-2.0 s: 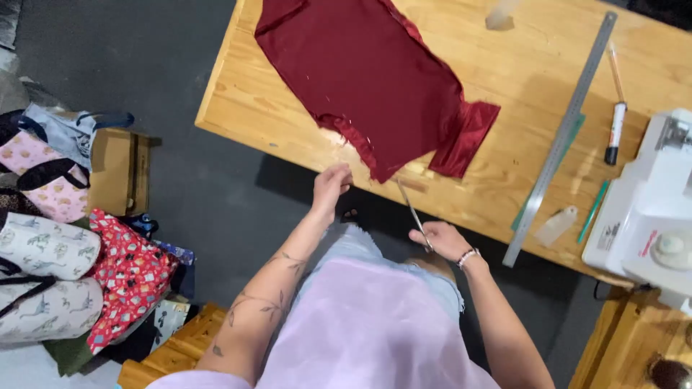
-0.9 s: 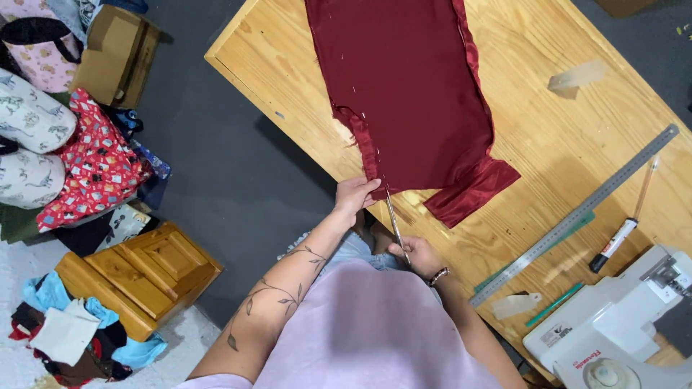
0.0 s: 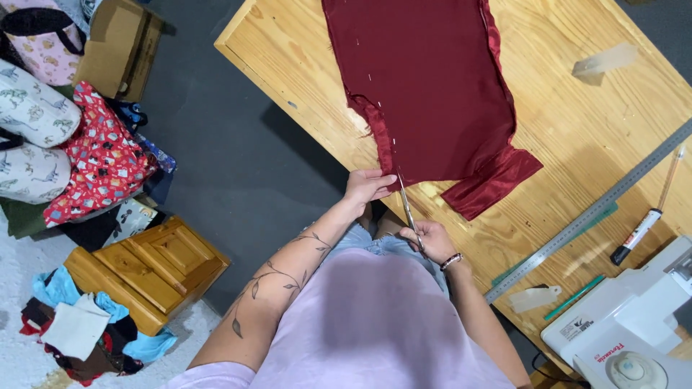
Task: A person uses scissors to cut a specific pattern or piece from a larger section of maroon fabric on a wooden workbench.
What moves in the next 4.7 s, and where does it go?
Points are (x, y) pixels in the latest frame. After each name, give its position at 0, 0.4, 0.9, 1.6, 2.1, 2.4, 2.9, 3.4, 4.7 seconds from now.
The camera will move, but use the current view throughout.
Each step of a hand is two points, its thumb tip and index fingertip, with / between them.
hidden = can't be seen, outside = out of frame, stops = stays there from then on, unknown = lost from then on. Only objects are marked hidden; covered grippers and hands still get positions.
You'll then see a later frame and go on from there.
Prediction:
metal scissors: (409, 213) (410, 214) (407, 208) (408, 212) (405, 204) (404, 203) (403, 201) (402, 197) (401, 192)
left hand: (396, 177)/(386, 173) (397, 178)/(384, 173) (396, 180)/(386, 174) (395, 180)/(386, 174) (395, 179)/(384, 173) (395, 179)/(384, 173) (395, 180)/(387, 174) (394, 180)/(384, 175) (380, 165)/(392, 148)
right hand: (397, 229)/(413, 245) (397, 232)/(415, 246) (393, 220)/(410, 239) (393, 227)/(412, 242) (391, 214)/(404, 232) (389, 215)/(407, 234) (389, 211)/(405, 232) (387, 208)/(405, 227) (389, 202)/(402, 225)

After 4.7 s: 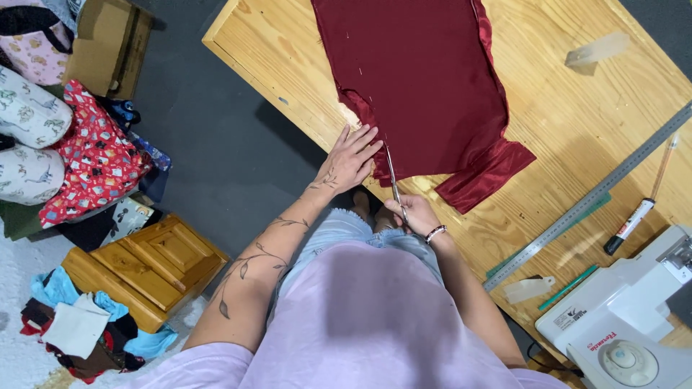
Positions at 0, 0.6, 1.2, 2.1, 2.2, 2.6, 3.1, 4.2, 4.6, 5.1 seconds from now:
metal scissors: (395, 187) (395, 186) (397, 189) (394, 183) (394, 184) (393, 184) (390, 173) stops
left hand: (373, 160)/(384, 143) (372, 158)/(378, 148) (391, 160)/(382, 157) (388, 164)/(380, 161) (388, 163)/(380, 162) (387, 163)/(379, 162) (384, 165)/(377, 163) stops
right hand: (383, 198)/(396, 220) (381, 201)/(399, 218) (384, 202)/(400, 220) (381, 195)/(397, 213) (380, 196)/(397, 214) (378, 199)/(397, 215) (393, 176)/(390, 206) (381, 178)/(390, 201) (378, 184)/(393, 204) (377, 183)/(390, 203)

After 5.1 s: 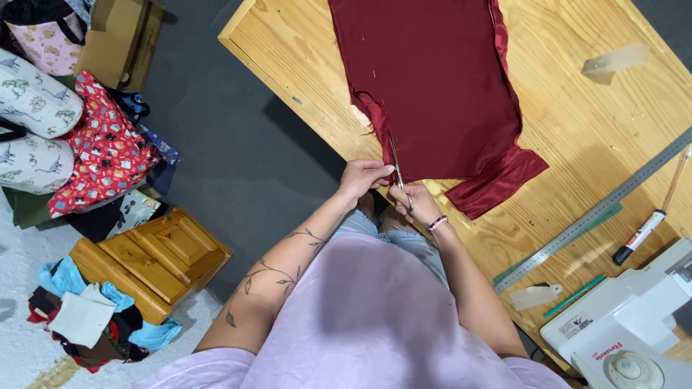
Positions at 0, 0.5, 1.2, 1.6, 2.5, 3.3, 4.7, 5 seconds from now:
metal scissors: (399, 174) (397, 167) (397, 166) (397, 163) (393, 156) (393, 153) (390, 148) (390, 142)
right hand: (389, 185)/(400, 205) (388, 178)/(397, 199) (385, 175)/(396, 197) (385, 169)/(395, 191) (381, 168)/(396, 189) (379, 170)/(397, 188) (374, 160)/(392, 182) (376, 153)/(392, 177)

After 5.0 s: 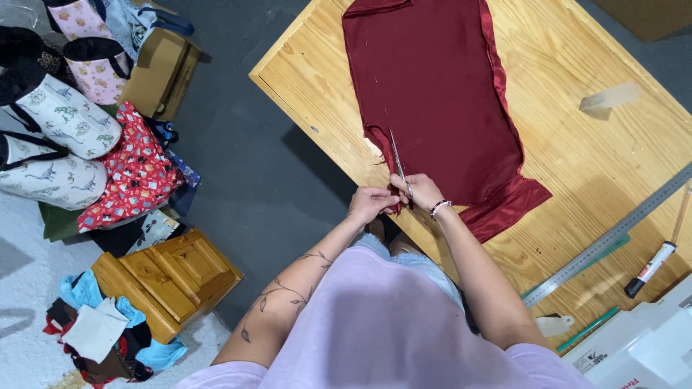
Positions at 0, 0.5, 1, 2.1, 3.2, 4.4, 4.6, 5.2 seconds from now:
metal scissors: (399, 166) (397, 165) (397, 168) (444, 200) (419, 195) (494, 152) (500, 146) (492, 134)
maroon satin fabric: (429, 99) (429, 99) (428, 99) (430, 91) (425, 77) (445, 49) (447, 49) (443, 54)
left hand: (397, 200)/(394, 195) (397, 200)/(391, 194) (397, 201)/(391, 194) (333, 135)/(327, 135) (368, 130)/(386, 123) (420, 119)/(420, 108) (425, 113)/(422, 104) (448, 134)/(435, 108)
right hand: (385, 176)/(400, 199) (385, 177)/(400, 199) (382, 181)/(400, 200) (440, 215)/(430, 238) (392, 200)/(418, 208) (471, 170)/(477, 175) (476, 159)/(480, 171) (459, 145)/(482, 161)

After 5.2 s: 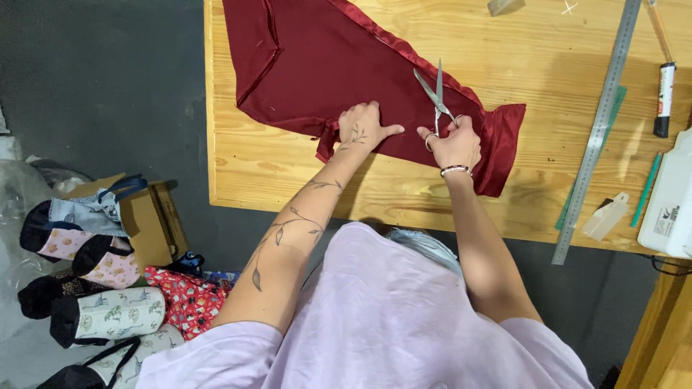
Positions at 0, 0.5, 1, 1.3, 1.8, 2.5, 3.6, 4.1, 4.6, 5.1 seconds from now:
metal scissors: (439, 104) (443, 100) (444, 100) (443, 99) (458, 132) (419, 138) (402, 199) (391, 198) (384, 190) (385, 188)
maroon satin fabric: (346, 70) (348, 68) (345, 71) (346, 71) (345, 81) (337, 94) (352, 103) stops
left hand: (402, 130)/(375, 115) (398, 128)/(379, 124) (356, 115)/(358, 118) (376, 137)/(359, 126) (348, 173)/(349, 169) (346, 177)/(336, 173) (350, 177)/(350, 174) (348, 186)/(338, 178) (357, 177)/(345, 169) (354, 177)/(346, 169)
right hand: (418, 135)/(448, 132) (432, 130)/(451, 131) (434, 130)/(451, 132) (435, 130)/(451, 131) (442, 156)/(467, 154) (419, 164)/(429, 157) (402, 219)/(422, 229) (393, 217)/(414, 226) (380, 206)/(403, 214) (382, 206)/(403, 213)

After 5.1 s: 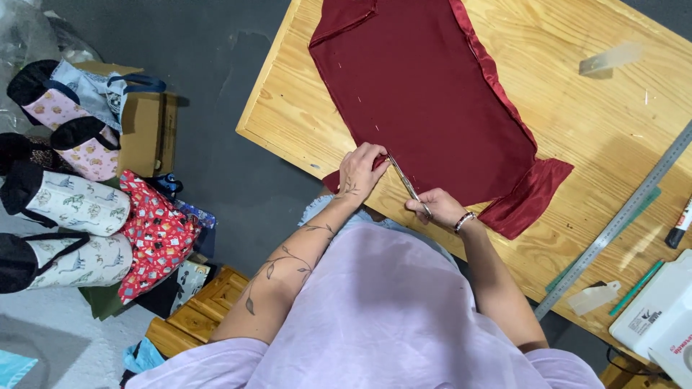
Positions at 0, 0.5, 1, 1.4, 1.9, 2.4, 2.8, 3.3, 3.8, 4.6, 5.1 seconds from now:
metal scissors: (410, 188) (410, 186) (403, 178) (401, 178) (401, 178) (397, 173) (396, 172) (393, 169) (391, 169) (389, 164) (385, 162)
right hand: (401, 204)/(416, 219) (404, 204)/(419, 218) (391, 198)/(411, 213) (393, 200)/(413, 213) (394, 201)/(413, 211) (387, 193)/(406, 210) (388, 195)/(408, 207) (386, 190)/(406, 203) (384, 191)/(402, 202) (381, 180)/(402, 194) (378, 181)/(396, 196)

